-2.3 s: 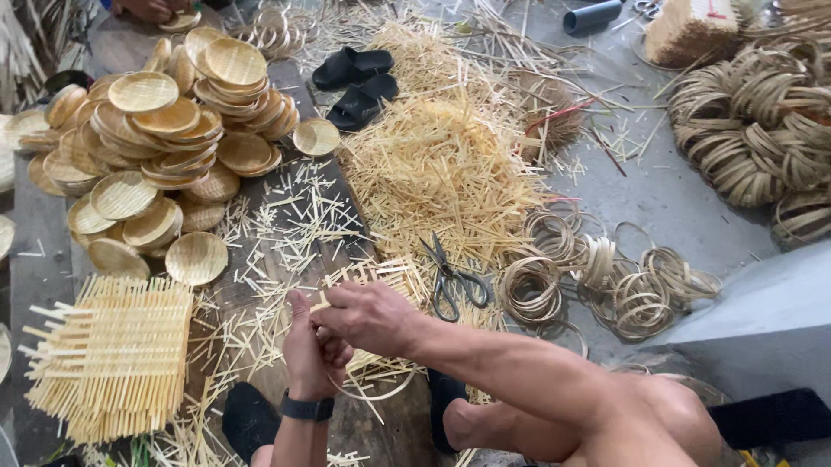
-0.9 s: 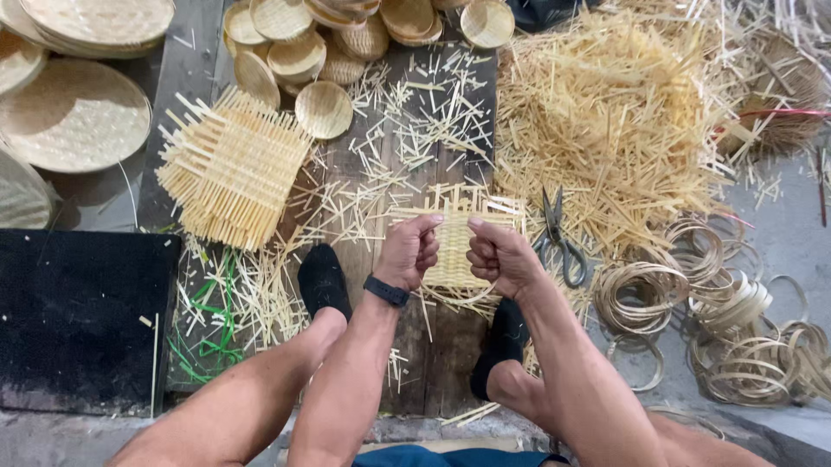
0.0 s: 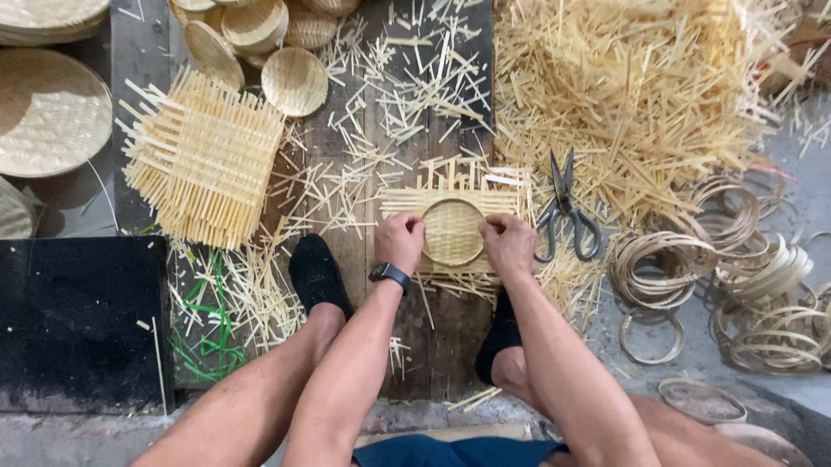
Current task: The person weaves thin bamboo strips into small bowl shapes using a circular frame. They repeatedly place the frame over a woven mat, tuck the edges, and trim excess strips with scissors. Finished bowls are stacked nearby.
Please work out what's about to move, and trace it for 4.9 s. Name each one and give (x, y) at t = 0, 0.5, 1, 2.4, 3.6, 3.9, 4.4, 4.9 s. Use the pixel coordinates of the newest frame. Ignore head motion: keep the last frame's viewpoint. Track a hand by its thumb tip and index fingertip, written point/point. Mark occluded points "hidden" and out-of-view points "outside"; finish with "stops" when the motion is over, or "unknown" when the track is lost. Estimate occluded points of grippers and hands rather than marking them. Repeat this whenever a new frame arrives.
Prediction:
black metal scissors: (565, 208) (565, 208) (565, 208) (565, 208) (565, 208) (565, 208) (565, 208) (566, 230)
woven bamboo mat: (454, 226) (454, 226) (454, 226) (470, 219) (449, 237) (454, 239) (477, 266) (461, 251)
thin bamboo ring: (453, 232) (449, 232) (449, 234) (460, 234) (444, 244) (450, 241) (465, 264) (451, 257)
left hand: (418, 223)/(417, 220) (418, 226)/(413, 220) (419, 227)/(414, 221) (459, 195)/(459, 200) (419, 228)/(414, 231) (452, 228)/(436, 201) (454, 298)/(450, 288) (464, 264)/(451, 244)
right hand: (482, 226)/(488, 220) (481, 227)/(485, 223) (478, 228)/(486, 221) (468, 239)/(469, 245) (426, 211)/(442, 216) (525, 174)/(533, 177) (563, 267)/(586, 251) (552, 264)/(551, 257)

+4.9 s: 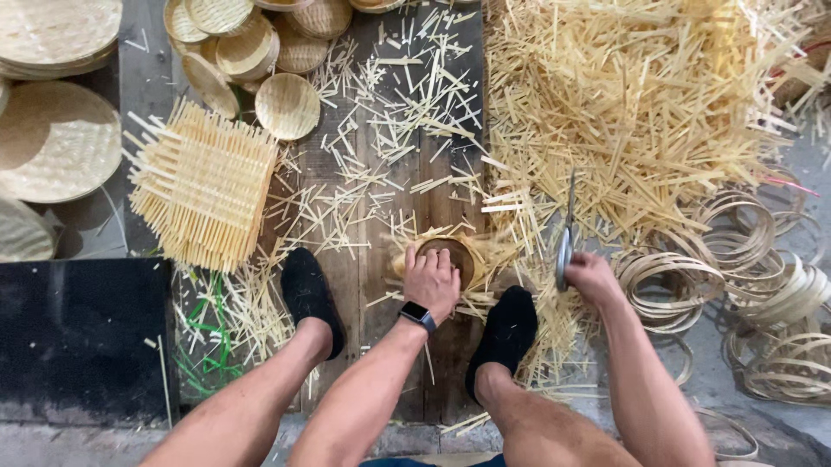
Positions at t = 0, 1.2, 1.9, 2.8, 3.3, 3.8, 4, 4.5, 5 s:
black metal scissors: (567, 240) (544, 270) (523, 248) (521, 250) (512, 246) (516, 248) (514, 246) (510, 247) (503, 243)
woven bamboo mat: (443, 263) (456, 247) (457, 249) (449, 245) stops
thin bamboo ring: (443, 263) (456, 247) (457, 252) (449, 248) stops
round wooden mold with knob: (444, 261) (457, 247) (457, 252) (450, 248) stops
left hand: (456, 271)/(443, 249) (460, 264)/(450, 230) (459, 261)/(454, 230) (460, 260)/(441, 229) (454, 265)/(453, 237) (460, 263)/(448, 238) (460, 262)/(447, 238) (458, 270)/(458, 241) (455, 264)/(458, 239)
right hand: (558, 271)/(560, 262) (534, 291)/(561, 269) (541, 252)/(554, 240) (528, 251)/(544, 246) (516, 262)/(538, 248) (531, 254)/(543, 248) (518, 260)/(546, 246) (516, 263)/(543, 245) (517, 261)/(539, 244)

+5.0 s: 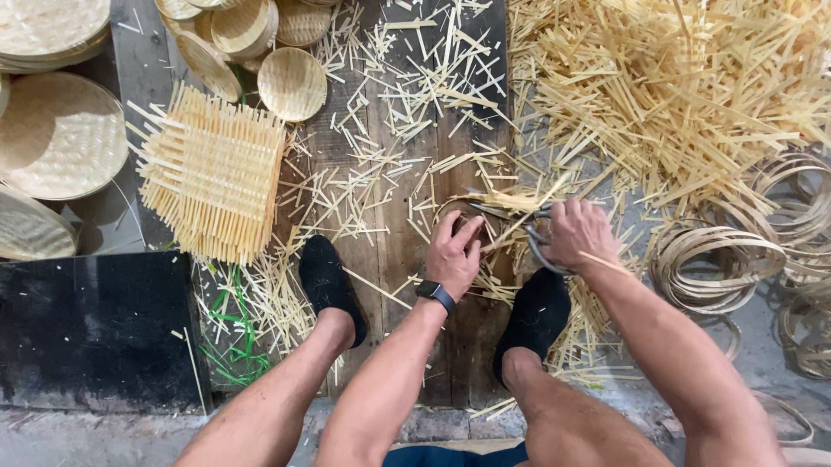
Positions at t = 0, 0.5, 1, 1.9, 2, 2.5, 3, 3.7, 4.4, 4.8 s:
black metal scissors: (527, 218) (533, 221) (533, 222) (615, 194) stops
woven bamboo mat: (465, 224) (468, 230) (475, 234) (484, 245) (483, 246) (481, 237) (484, 235) (445, 230) hidden hidden
thin bamboo ring: (465, 226) (468, 230) (475, 234) (484, 244) (483, 245) (481, 237) (484, 235) (445, 230) hidden hidden
round wooden mold with knob: (465, 228) (471, 232) (478, 236) (484, 251) (483, 250) (480, 235) (491, 247) (522, 253) (471, 244) (476, 234)
woven bamboo mat: (209, 170) (209, 170) (209, 170) (209, 170) (209, 170) (209, 170) (209, 170) (209, 170) (209, 170) (246, 155)
left hand: (476, 242)/(478, 216) (470, 250)/(484, 221) (463, 247)/(490, 231) (469, 221)/(470, 214) (468, 220)/(467, 212) (461, 252)/(466, 248) (484, 229)/(476, 223) (444, 180)/(442, 192) (447, 234)/(442, 223) (290, 200)/(260, 194)
right hand: (543, 236)/(566, 217) (558, 229)/(572, 217) (550, 238)/(576, 218) (510, 233)/(512, 232) (506, 235)/(508, 233) (504, 248)/(505, 252) (491, 244)/(507, 243) (545, 248)/(529, 248) (506, 246)/(499, 241) (506, 250)/(505, 251)

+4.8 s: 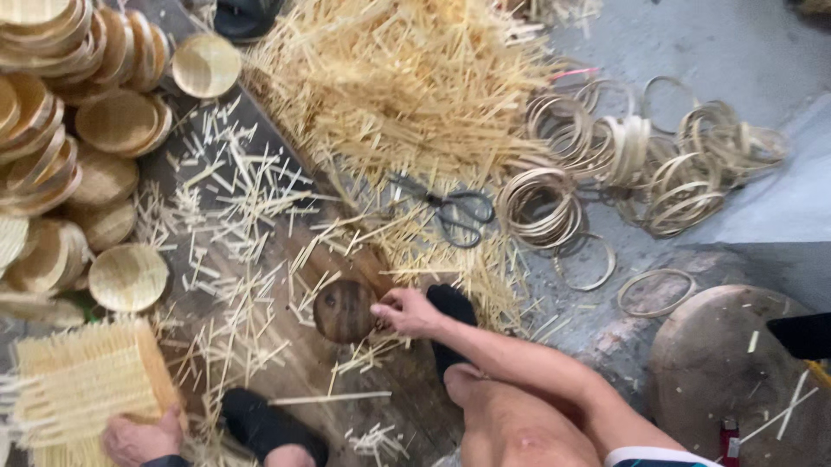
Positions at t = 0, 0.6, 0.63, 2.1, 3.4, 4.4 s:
woven bamboo mat: (91, 389) (203, 306) (255, 296) (337, 314) (324, 305) (324, 305)
thin bamboo ring: hidden hidden hidden hidden (585, 252) (352, 429)
left hand: (170, 398)/(132, 414) (227, 388)/(203, 366) (254, 383)/(240, 358) (349, 351)/(342, 313) (385, 335)/(366, 310) (234, 358)/(294, 386)
right hand: (374, 307)/(380, 307) (383, 281)/(373, 293) (383, 280)/(372, 293) (364, 305)/(368, 290) (587, 247)/(592, 242) (297, 399)/(268, 390)

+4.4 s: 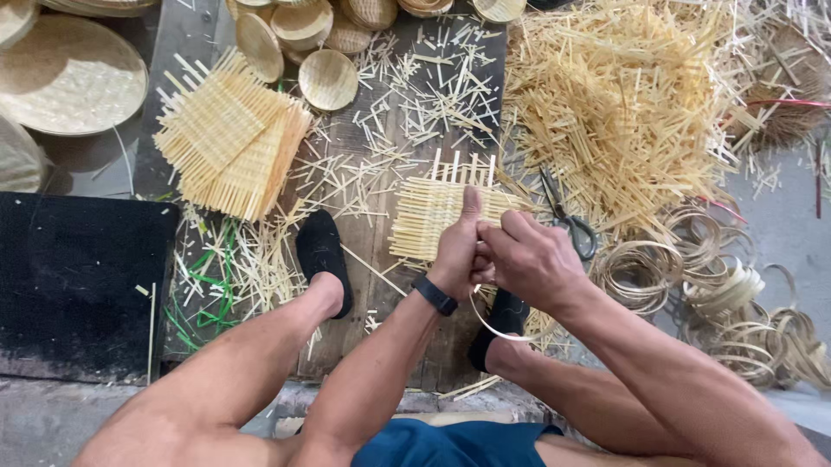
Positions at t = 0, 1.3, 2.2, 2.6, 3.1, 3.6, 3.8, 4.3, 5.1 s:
woven bamboo mat: (452, 215) (452, 215) (452, 215) (452, 215) (452, 215) (476, 216) (477, 216) (477, 214) (471, 227)
thin bamboo ring: (509, 301) (467, 211) (461, 229) (457, 231) (456, 235) (471, 233) (471, 231) (472, 228) (470, 235)
left hand: (464, 189)/(481, 241) (437, 200)/(431, 198) (433, 218)/(427, 217) (431, 219)/(424, 219) (433, 220)/(427, 219) (475, 204)/(474, 195) (476, 199)/(475, 191) (473, 195)/(474, 196) (468, 204)/(461, 209)
right hand: (488, 251)/(482, 227) (500, 216)/(503, 213) (489, 227)/(493, 223) (486, 228)/(491, 227) (485, 233)/(491, 227) (460, 252)/(454, 266) (458, 254)/(453, 268) (458, 252)/(452, 264) (488, 211)/(496, 228)

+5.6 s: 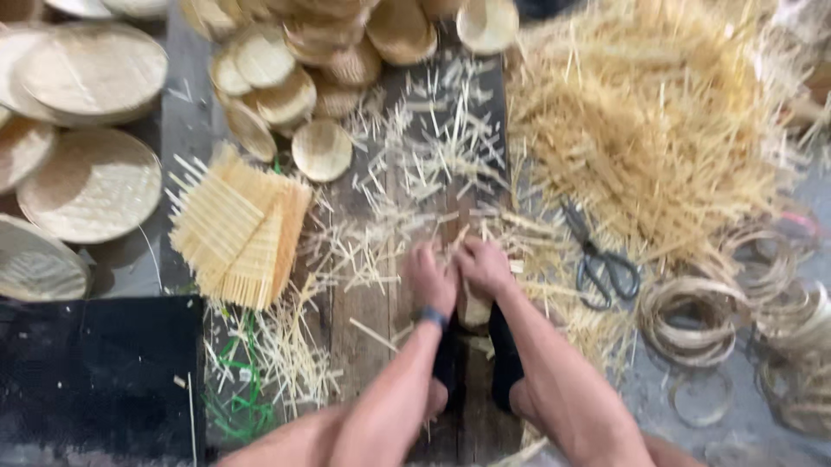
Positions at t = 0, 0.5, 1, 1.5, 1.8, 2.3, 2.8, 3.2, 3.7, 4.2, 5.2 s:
black metal scissors: (593, 257) (593, 257) (593, 257) (593, 257) (588, 242) (572, 267) (536, 266) (536, 262) (536, 261) (535, 264) (519, 267)
round wooden mold with knob: hidden hidden hidden (463, 291) (461, 284) (467, 254) (471, 251) (477, 255) (484, 263) (478, 267) (469, 266)
woven bamboo mat: (473, 288) (465, 292) (482, 295) (467, 296) (462, 287) (471, 260) (472, 256) (478, 259) (483, 264) (481, 262) (470, 266)
thin bamboo ring: (473, 292) (465, 295) (480, 299) (463, 291) (461, 284) (467, 254) (471, 251) (477, 255) (484, 263) (478, 267) (470, 265)
left hand: (453, 262)/(437, 248) (438, 271)/(436, 273) (482, 283)/(473, 262) (436, 287)/(436, 279) (481, 306)/(456, 263) (475, 269)/(480, 236) (469, 274)/(465, 245) (470, 276)/(470, 249) (464, 278)/(476, 256) (481, 280)/(490, 263) (480, 275)/(466, 256)
right hand: (455, 247)/(463, 250) (442, 258)/(464, 262) (622, 251)/(630, 249) (592, 297)/(607, 283) (578, 288)/(611, 261) (569, 301)/(575, 288) (538, 288)/(563, 272) (543, 273)/(567, 264) (546, 273)/(564, 265) (542, 279)/(562, 265) (528, 283)/(552, 271)

